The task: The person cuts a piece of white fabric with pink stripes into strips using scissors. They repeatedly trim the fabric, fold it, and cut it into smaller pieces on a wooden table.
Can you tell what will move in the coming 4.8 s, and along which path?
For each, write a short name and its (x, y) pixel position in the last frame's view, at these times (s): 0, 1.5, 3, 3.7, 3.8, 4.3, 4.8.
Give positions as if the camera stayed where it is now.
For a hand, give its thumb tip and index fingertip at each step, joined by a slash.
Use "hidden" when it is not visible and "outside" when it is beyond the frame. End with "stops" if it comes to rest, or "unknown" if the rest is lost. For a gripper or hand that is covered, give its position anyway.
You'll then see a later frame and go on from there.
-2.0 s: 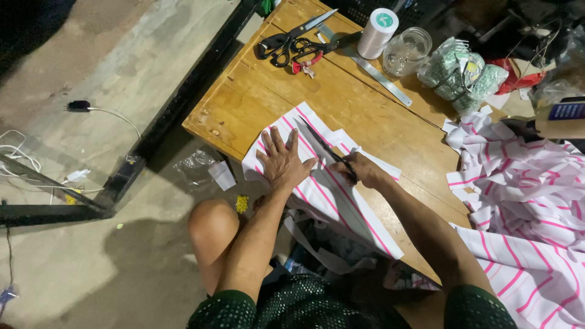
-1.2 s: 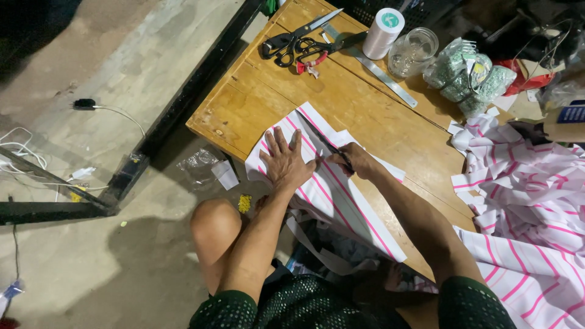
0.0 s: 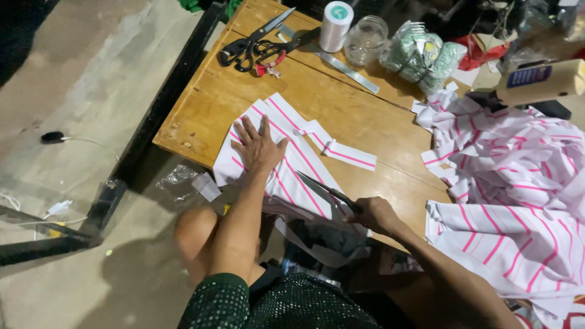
black-handled fabric scissors: (333, 193) (336, 158) (400, 218) (397, 215) (395, 215) (390, 209) (389, 210)
white fabric panel with pink stripes: (282, 167) (291, 152) (286, 140) stops
left hand: (285, 140)/(263, 119) (282, 149)/(266, 131) (351, 194)/(330, 161) (351, 198)/(327, 165) stops
right hand: (348, 218)/(358, 213) (354, 173)/(354, 174) (409, 245)/(421, 249) (406, 241)/(416, 245) (402, 241)/(412, 244) (397, 233)/(407, 237) (398, 236)/(409, 243)

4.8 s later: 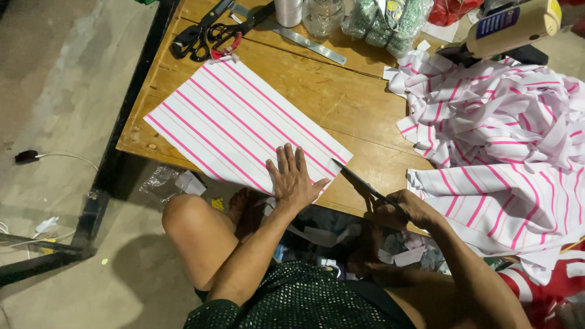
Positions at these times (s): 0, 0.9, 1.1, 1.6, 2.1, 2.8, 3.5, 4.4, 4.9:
black-handled fabric scissors: (367, 186) (353, 179) (353, 179) (346, 175) (341, 171) (335, 167) (330, 164) (322, 154) (317, 150)
left hand: (327, 182)/(299, 149) (328, 186)/(299, 151) (328, 187)/(298, 152) (330, 189)/(299, 154) (331, 192)/(301, 156) (330, 193)/(305, 157) (328, 200)/(308, 160) (334, 201)/(311, 163) (336, 202)/(313, 170)
right hand: (378, 211)/(390, 217) (356, 205)/(373, 207) (364, 200)/(377, 205) (352, 198)/(367, 204) (343, 193)/(357, 197) (345, 187)/(355, 193) (333, 182)/(348, 188) (326, 174)/(340, 179) (323, 171)/(336, 177)

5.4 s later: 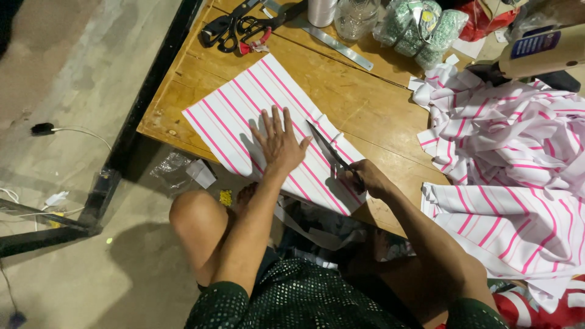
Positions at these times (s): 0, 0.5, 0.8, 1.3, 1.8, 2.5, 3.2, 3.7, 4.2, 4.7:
black-handled fabric scissors: (336, 156) (335, 150) (333, 147) (328, 142) (325, 138) (316, 128) (309, 121) (303, 113) (298, 107) (297, 107)
left hand: (308, 140)/(286, 110) (310, 146)/(281, 115) (309, 148)/(281, 117) (310, 149)/(282, 117) (310, 148)/(283, 117) (308, 151)/(283, 117) (304, 155)/(283, 117) (307, 152)/(283, 116) stops
right hand: (339, 175)/(351, 183) (333, 168)/(348, 175) (329, 165)/(343, 172) (327, 159)/(340, 167) (321, 156)/(335, 161) (310, 142)/(324, 151) (308, 136)/(319, 144) (303, 129)/(314, 135) (298, 120)/(308, 127) (298, 121)/(308, 128)

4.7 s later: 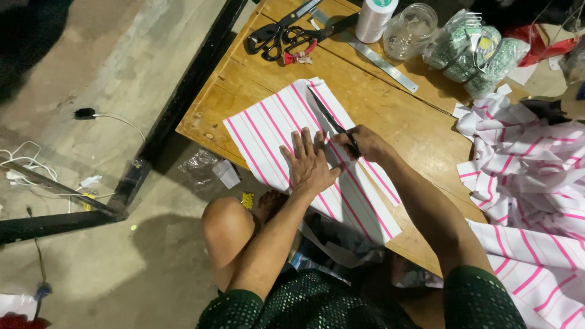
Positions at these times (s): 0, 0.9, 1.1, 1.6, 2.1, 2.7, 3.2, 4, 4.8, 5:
black-handled fabric scissors: (335, 125) (329, 114) (329, 114) (329, 113) (376, 172) (373, 211) (378, 221) (398, 212) (422, 234) (416, 227)
white fabric panel with pink stripes: (308, 160) (308, 161) (308, 162) (308, 161) (309, 152) (321, 146) (321, 146) (319, 150) (317, 144) (314, 143)
narrow pink-striped fabric strip: (357, 139) (357, 139) (357, 139) (357, 139) (357, 139) (362, 117) (479, 142) hidden hidden hidden
left hand: (342, 169)/(318, 135) (343, 171)/(320, 142) (340, 171)/(320, 141) (344, 168)/(318, 134) (344, 154)/(320, 122) (359, 124)/(341, 108) (487, 123)/(487, 119) (327, 142)/(307, 118) (374, 209)/(353, 170) (373, 209)/(351, 171)
right hand: (335, 140)/(343, 147) (325, 123)/(331, 133) (325, 124)/(333, 133) (327, 125)/(337, 132) (385, 199)/(394, 208) (386, 240)/(388, 233) (385, 243)/(386, 234) (413, 242)/(408, 239) (428, 271)/(436, 270) (426, 256)/(435, 258)

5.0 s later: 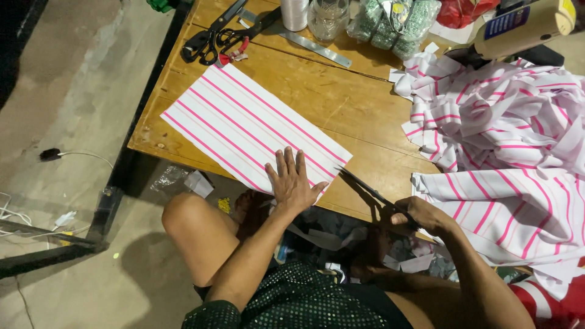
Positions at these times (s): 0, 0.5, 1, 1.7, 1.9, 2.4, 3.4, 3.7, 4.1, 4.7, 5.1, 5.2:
black-handled fabric scissors: (375, 194) (369, 186) (364, 183) (367, 186) (366, 186) (357, 181) (342, 173) (343, 172) (336, 168) (330, 161) stops
right hand: (387, 219)/(398, 220) (383, 214)/(394, 215) (375, 209)/(390, 213) (384, 210)/(394, 216) (377, 213)/(392, 218) (368, 205)/(382, 210) (346, 196)/(362, 201) (352, 195)/(366, 199) (340, 190)/(356, 193) (336, 181)/(350, 185) (338, 182)/(352, 186) (332, 181)/(348, 184)

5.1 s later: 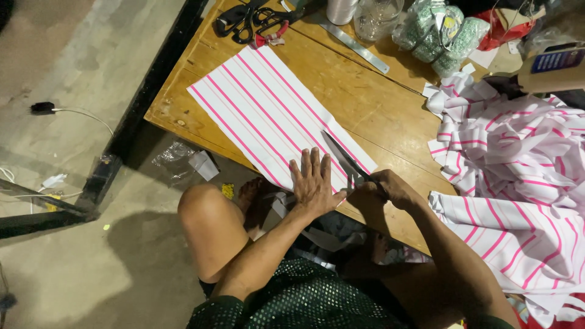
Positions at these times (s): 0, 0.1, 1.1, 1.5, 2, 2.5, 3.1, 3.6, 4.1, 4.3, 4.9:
black-handled fabric scissors: (354, 164) (353, 163) (344, 152) (343, 149) (353, 161) (346, 150) (341, 145) (338, 144) (335, 139) (329, 132) (324, 128)
left hand: (346, 196)/(327, 155) (344, 198)/(327, 155) (348, 194)/(328, 154) (349, 193)/(328, 154) (336, 187)/(322, 155) (273, 132)/(251, 92) (269, 146)/(254, 100) stops
right hand: (360, 187)/(372, 194) (356, 186)/(371, 191) (348, 171)/(360, 179) (343, 165)/(357, 176) (357, 183)/(369, 189) (346, 172)/(362, 178) (345, 163)/(360, 173) (340, 163)/(357, 173) (336, 158)/(351, 167) (330, 152)/(346, 162) (324, 147)/(338, 155)

